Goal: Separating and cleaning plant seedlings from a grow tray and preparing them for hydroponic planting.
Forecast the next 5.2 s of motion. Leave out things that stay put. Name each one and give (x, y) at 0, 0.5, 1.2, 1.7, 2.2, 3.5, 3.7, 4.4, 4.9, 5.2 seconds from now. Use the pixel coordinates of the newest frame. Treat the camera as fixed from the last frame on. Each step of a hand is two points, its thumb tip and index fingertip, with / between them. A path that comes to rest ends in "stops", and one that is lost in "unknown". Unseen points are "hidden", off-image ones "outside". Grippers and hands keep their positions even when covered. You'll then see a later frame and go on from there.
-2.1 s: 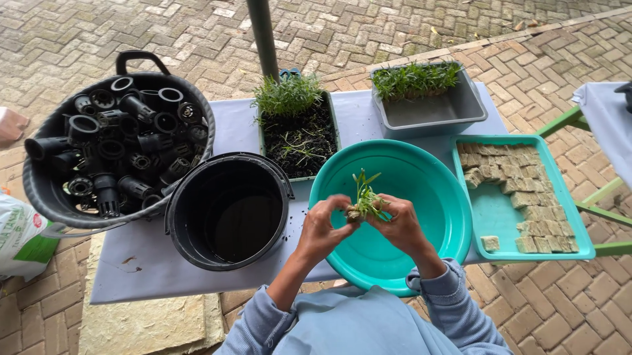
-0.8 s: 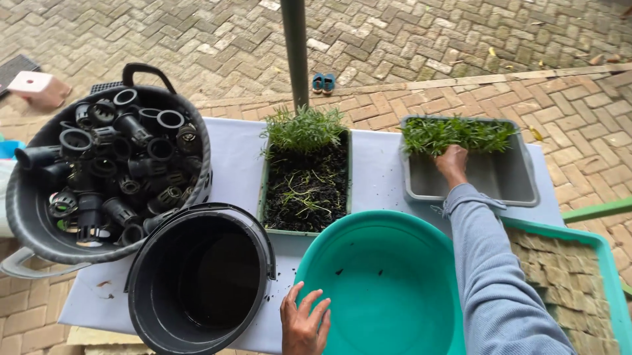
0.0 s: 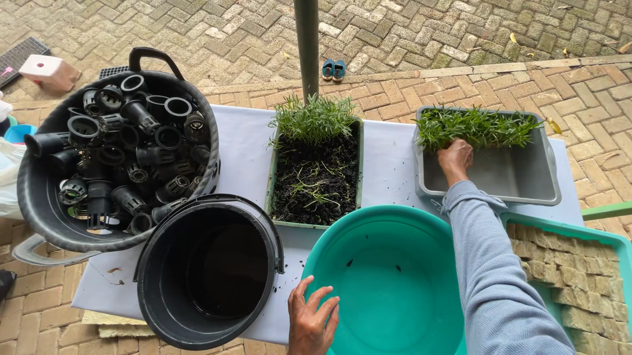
bunch of bare-root green seedlings: hidden hidden hidden hidden hidden (341, 144) (345, 157) (320, 163) (252, 209) (229, 217)
left hand: (335, 309)/(336, 302) (280, 319)/(276, 315) (237, 228)/(236, 222) (229, 223)/(228, 218) (228, 218)/(226, 214) (224, 216)/(223, 213) (225, 217)/(225, 212) (223, 219)/(222, 214) (232, 239)/(224, 225) (225, 235)/(219, 227)
right hand: (440, 150)/(447, 146) (444, 167)/(455, 167) (333, 163)/(336, 160) (341, 143)/(345, 140) (337, 144)/(338, 145) (340, 140)/(341, 141) (345, 161)/(347, 159) (319, 168)/(320, 166) (251, 218)/(252, 212) (241, 224)/(239, 212)

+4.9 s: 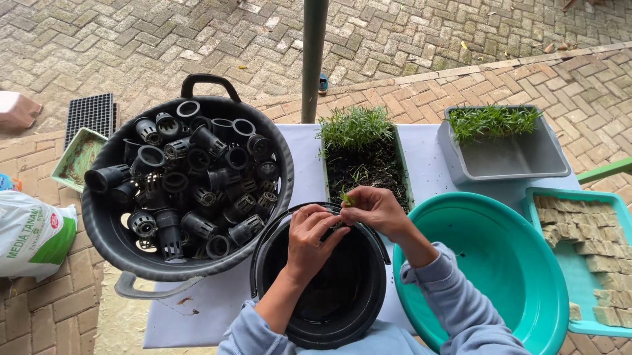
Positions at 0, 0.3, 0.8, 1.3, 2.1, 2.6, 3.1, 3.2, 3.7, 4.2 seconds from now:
bunch of bare-root green seedlings: (345, 201) (333, 209) (330, 217) (325, 209) (323, 204) (313, 201) (319, 209) (322, 210) stops
left hand: (347, 228)/(339, 216) (335, 226)/(331, 219) (335, 228)/(331, 224) (329, 218)/(324, 217) (326, 213)/(321, 211) (317, 212)/(316, 211) (317, 217)/(321, 213) (321, 218)/(324, 214) (326, 222)/(329, 218) (320, 218)/(324, 217)
right hand: (347, 210)/(344, 204) (344, 215)/(335, 205) (344, 222)/(336, 191) (379, 147)/(380, 146) (393, 128)/(394, 130) (379, 167)/(379, 167) (355, 207)/(349, 201) (342, 213)/(336, 205) (324, 217)/(325, 209) (329, 221)/(330, 210)

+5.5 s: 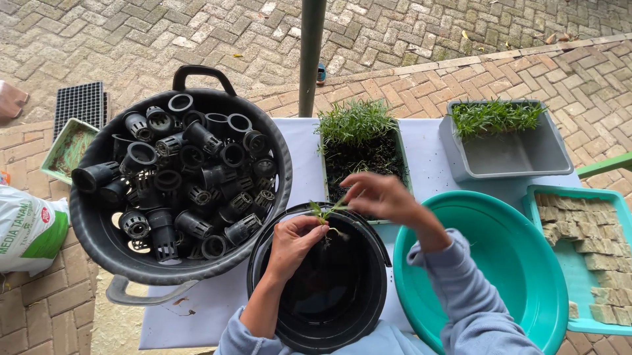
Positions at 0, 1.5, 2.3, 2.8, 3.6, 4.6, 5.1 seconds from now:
left hand: (325, 228)/(326, 224) (322, 226)/(322, 223) (319, 222)/(322, 217) (318, 224)/(325, 218) (321, 222)/(325, 219) (318, 227)/(319, 225) (314, 237)/(315, 234)
right hand: (351, 205)/(343, 185) (384, 167)/(386, 167) (384, 169)/(381, 165) (337, 226)/(331, 205) (330, 221)/(332, 199) (329, 214)/(324, 189) (375, 142)/(379, 139)

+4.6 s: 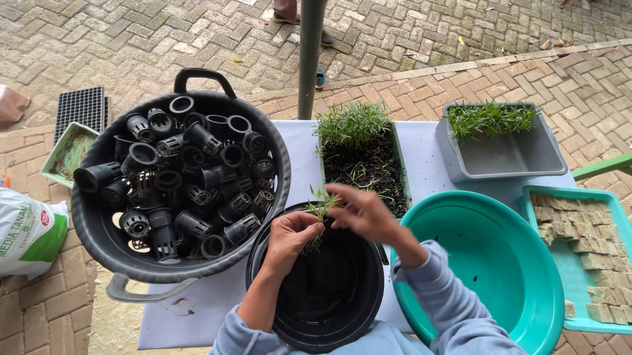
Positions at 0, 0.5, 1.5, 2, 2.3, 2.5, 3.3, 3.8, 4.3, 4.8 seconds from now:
right hand: (332, 213)/(327, 188) (377, 144)/(381, 140) (374, 166)/(372, 164) (336, 226)/(335, 226) (325, 224)/(325, 221) (328, 224)/(326, 220) (376, 135)/(378, 134) (383, 130)/(384, 132) (368, 135)/(377, 137) (381, 139)/(381, 141)

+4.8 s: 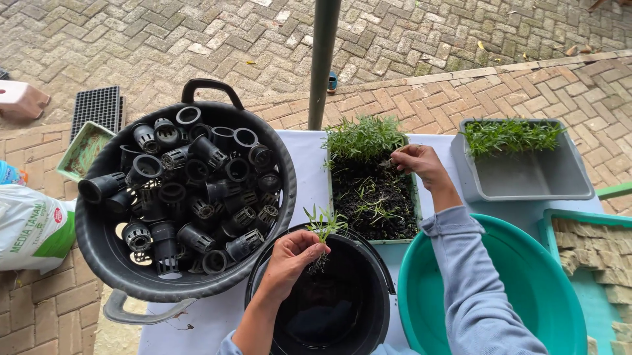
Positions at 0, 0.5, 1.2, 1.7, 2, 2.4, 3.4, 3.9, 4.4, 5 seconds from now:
bunch of bare-root green seedlings: (323, 233) (323, 234) (338, 251) (349, 276) (344, 267) (320, 257) (321, 254) (341, 261) (420, 257) (438, 234)
left hand: (321, 245)/(322, 245) (323, 247)/(323, 244) (334, 264)/(336, 262) (332, 289)/(334, 286) (325, 284)/(332, 278) (329, 315)/(331, 312) (317, 315)/(315, 302) (305, 309)/(298, 295) (350, 301)/(349, 293) (408, 268)/(418, 244)
right hand: (396, 155)/(397, 156) (388, 186)/(388, 181) (342, 263)/(341, 246) (338, 301)/(336, 279) (334, 283)/(335, 273) (337, 257)/(330, 251) (335, 261)/(333, 252) (337, 281)/(340, 264) (413, 278)/(407, 258) (435, 249)/(438, 238)

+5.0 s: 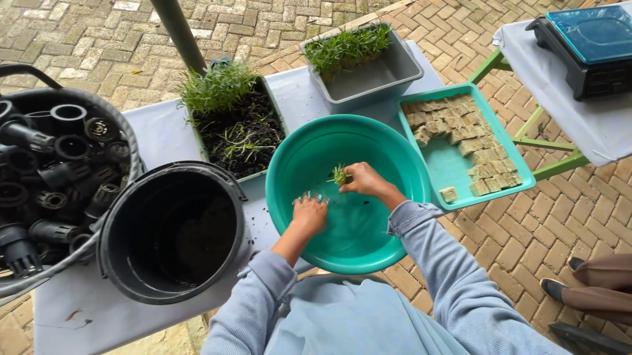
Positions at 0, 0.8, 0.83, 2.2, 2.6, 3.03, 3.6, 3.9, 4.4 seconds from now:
bunch of bare-root green seedlings: (340, 177) (312, 178) (313, 178) (327, 173) (331, 175) (341, 177) (346, 181) (348, 184) (351, 185)
left hand: (325, 216)/(327, 192) (324, 191)/(315, 190) (325, 192)/(316, 191) (339, 186)/(341, 185) (344, 191)/(345, 188) (350, 192)/(353, 190) (347, 199)/(352, 197) (350, 200)/(354, 202) (353, 201)/(356, 204)
right hand: (341, 192)/(341, 182) (357, 192)/(355, 189) (352, 194)/(352, 191) (355, 205)/(362, 200) (349, 196)/(348, 190) (357, 195)/(355, 191) (355, 180)/(351, 173) (365, 175)/(360, 171) (364, 180)/(358, 174)

